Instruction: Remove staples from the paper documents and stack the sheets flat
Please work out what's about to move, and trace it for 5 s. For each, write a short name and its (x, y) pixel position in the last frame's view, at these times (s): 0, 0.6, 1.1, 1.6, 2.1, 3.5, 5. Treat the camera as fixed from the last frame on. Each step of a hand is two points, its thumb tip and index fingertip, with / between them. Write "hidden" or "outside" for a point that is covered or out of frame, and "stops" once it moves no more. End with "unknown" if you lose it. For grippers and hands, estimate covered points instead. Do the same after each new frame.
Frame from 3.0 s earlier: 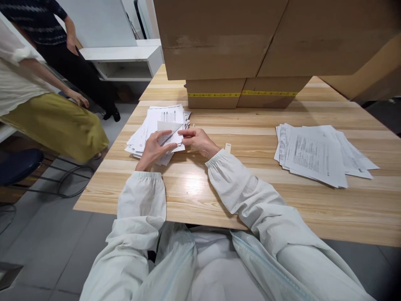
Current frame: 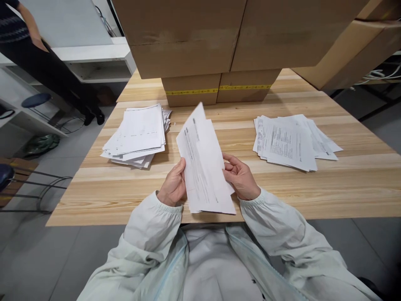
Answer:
paper set with dense printed text: (204, 166) (183, 168) (214, 183) (229, 188) (226, 182) (225, 205) (227, 204)
right hand: (219, 171)/(217, 157) (224, 168)/(227, 177) (244, 169)/(233, 150) (250, 180)/(248, 182) (239, 182)/(241, 179) (229, 171)/(229, 169) (194, 137)/(195, 144)

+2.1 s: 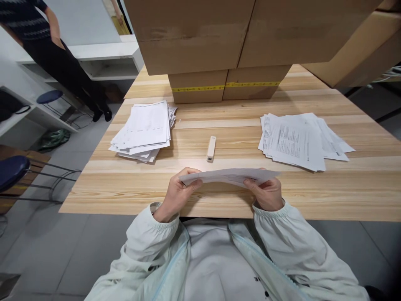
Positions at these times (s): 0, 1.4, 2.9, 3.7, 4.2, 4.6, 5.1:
paper set with dense printed text: (229, 177) (227, 201) (230, 200) (218, 203) (274, 160) (299, 142) (292, 142)
left hand: (203, 179)/(201, 177) (208, 195)/(210, 191) (211, 188)/(215, 183) (195, 199)/(197, 202) (194, 177)/(202, 171) (160, 144)/(156, 134) (159, 144)/(154, 134)
right hand: (242, 178)/(245, 176) (233, 167)/(233, 166) (198, 133)/(199, 140) (229, 146)/(223, 144) (277, 160)/(276, 162) (312, 141)/(332, 134) (196, 155)/(188, 153)

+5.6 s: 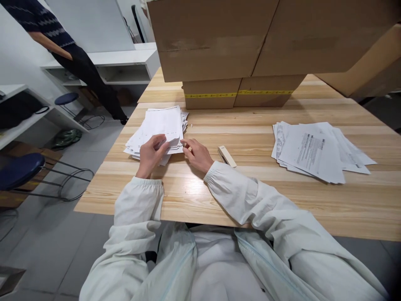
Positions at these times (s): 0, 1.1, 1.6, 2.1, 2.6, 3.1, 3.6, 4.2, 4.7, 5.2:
paper set with faint printed table: (162, 128) (159, 127) (158, 123) (162, 123) (162, 121) (163, 121) (163, 122) (164, 123) (163, 124) (162, 109)
left hand: (168, 143)/(165, 136) (161, 128)/(161, 133) (168, 122)/(167, 133) (173, 128)/(164, 131) (172, 130)/(164, 130) (170, 136)/(162, 128) (159, 138)/(162, 136) (167, 133)/(165, 137) (164, 131)/(157, 123) (129, 128)/(126, 120)
right hand: (184, 148)/(180, 142) (173, 126)/(168, 123) (170, 130)/(165, 125) (168, 135)/(165, 130) (169, 134)/(167, 129) (169, 132)/(168, 130) (170, 133)/(169, 130) (167, 136)/(169, 131) (177, 119)/(170, 129) (186, 132)/(181, 131)

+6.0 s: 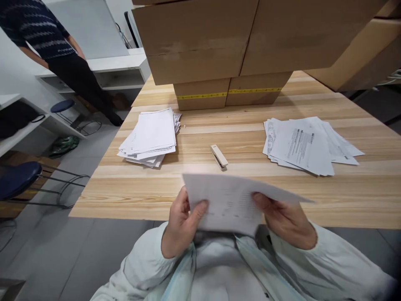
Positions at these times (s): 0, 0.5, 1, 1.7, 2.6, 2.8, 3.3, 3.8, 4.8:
paper set with faint printed table: (231, 201) (260, 210) (261, 198) (259, 206) (257, 207) (253, 208) (266, 166) (278, 159) (303, 145)
left hand: (205, 202)/(204, 189) (234, 202)/(237, 195) (237, 195)/(240, 189) (236, 195)/(239, 189) (235, 195)/(236, 188) (230, 201)/(228, 199) (212, 187)/(219, 188) (166, 147)/(163, 141) (157, 144)/(161, 139)
right hand: (249, 195)/(237, 194) (263, 182)/(255, 188) (261, 171)/(257, 181) (201, 144)/(203, 153) (201, 142)/(201, 138) (224, 143)/(221, 133) (272, 181)/(275, 194) unknown

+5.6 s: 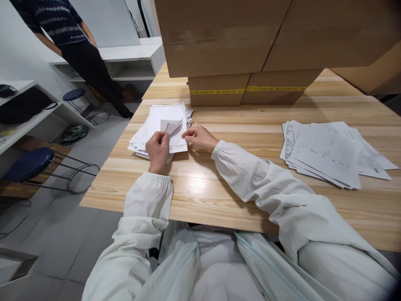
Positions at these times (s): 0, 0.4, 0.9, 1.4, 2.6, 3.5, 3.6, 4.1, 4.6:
paper set with blank top sheet: (167, 128) (184, 119) (250, 175) (252, 179) (301, 150) (244, 212) (243, 219) (261, 194) (257, 201)
left hand: (167, 134)/(168, 138) (185, 157)/(187, 154) (220, 177)/(217, 164) (225, 164)/(224, 169) (210, 159)/(203, 155) (238, 189)/(238, 191) (243, 199)/(246, 200) (226, 196)/(224, 195) (227, 192)/(227, 193)
right hand: (186, 138)/(182, 138) (193, 109)/(184, 131) (260, 163)/(250, 161) (262, 165)/(251, 162) (311, 148)/(298, 152) (279, 186)/(273, 158) (273, 200)/(263, 189) (285, 190)/(284, 189) (277, 198)/(277, 196)

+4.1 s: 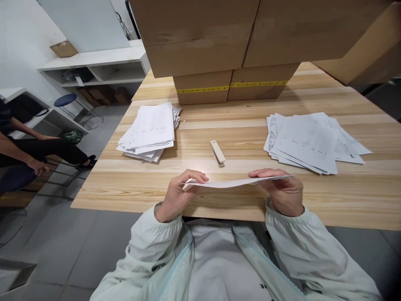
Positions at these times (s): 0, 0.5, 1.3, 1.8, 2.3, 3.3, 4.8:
paper set with blank top sheet: (235, 182) (233, 189) (246, 212) (249, 196) (256, 192) (250, 200) (267, 165)
left hand: (204, 186)/(203, 186) (208, 184)/(209, 185) (225, 188)/(220, 191) (237, 199)/(232, 191) (239, 196)/(240, 184) (239, 194)/(238, 183) (231, 172)/(249, 165)
right hand: (259, 177)/(260, 177) (253, 186)/(254, 184) (248, 183)/(238, 185) (255, 173)/(254, 179) (260, 163)/(264, 166) (202, 139)/(204, 146) (276, 158)/(274, 162)

